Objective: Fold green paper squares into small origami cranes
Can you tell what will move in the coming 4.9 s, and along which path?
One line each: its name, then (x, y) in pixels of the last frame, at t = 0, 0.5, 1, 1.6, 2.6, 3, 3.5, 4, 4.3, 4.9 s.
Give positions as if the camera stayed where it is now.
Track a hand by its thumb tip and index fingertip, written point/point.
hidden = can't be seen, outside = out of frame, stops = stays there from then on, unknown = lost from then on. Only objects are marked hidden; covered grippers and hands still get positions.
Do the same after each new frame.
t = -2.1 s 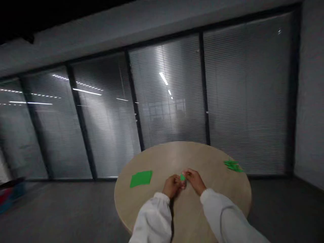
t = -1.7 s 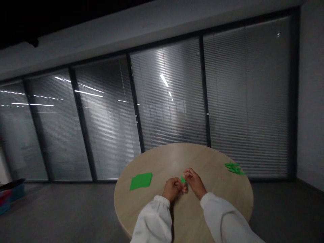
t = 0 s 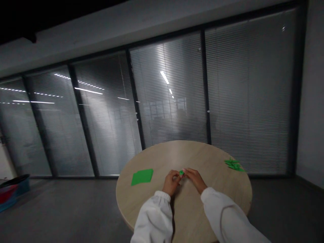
left hand: (183, 176)/(183, 178) (180, 174)/(181, 177) (175, 170)/(175, 175) (178, 174)/(180, 177) (178, 172)/(177, 171) (177, 172)/(176, 170) (177, 173)/(176, 170) (177, 173)/(177, 172) (177, 173)/(177, 171) (175, 172)/(174, 166)

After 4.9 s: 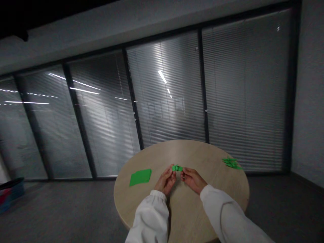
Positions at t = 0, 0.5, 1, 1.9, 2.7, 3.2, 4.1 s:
green paper origami crane: (177, 169) (178, 169) (181, 179) (178, 178) (180, 180) (179, 180) (177, 178)
left hand: (173, 171)/(172, 165) (173, 174)/(173, 167) (180, 175)/(181, 173) (179, 175)/(178, 176) (180, 177)/(179, 180) unknown

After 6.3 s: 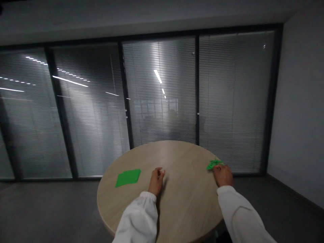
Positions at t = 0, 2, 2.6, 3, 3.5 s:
green paper origami crane: (215, 167) (222, 170) stops
left hand: (163, 171)/(162, 169) (161, 173)/(157, 165) (167, 183)/(165, 177) unknown
right hand: (218, 167)/(218, 170) (184, 166)/(182, 168) (168, 184)/(168, 177) unknown

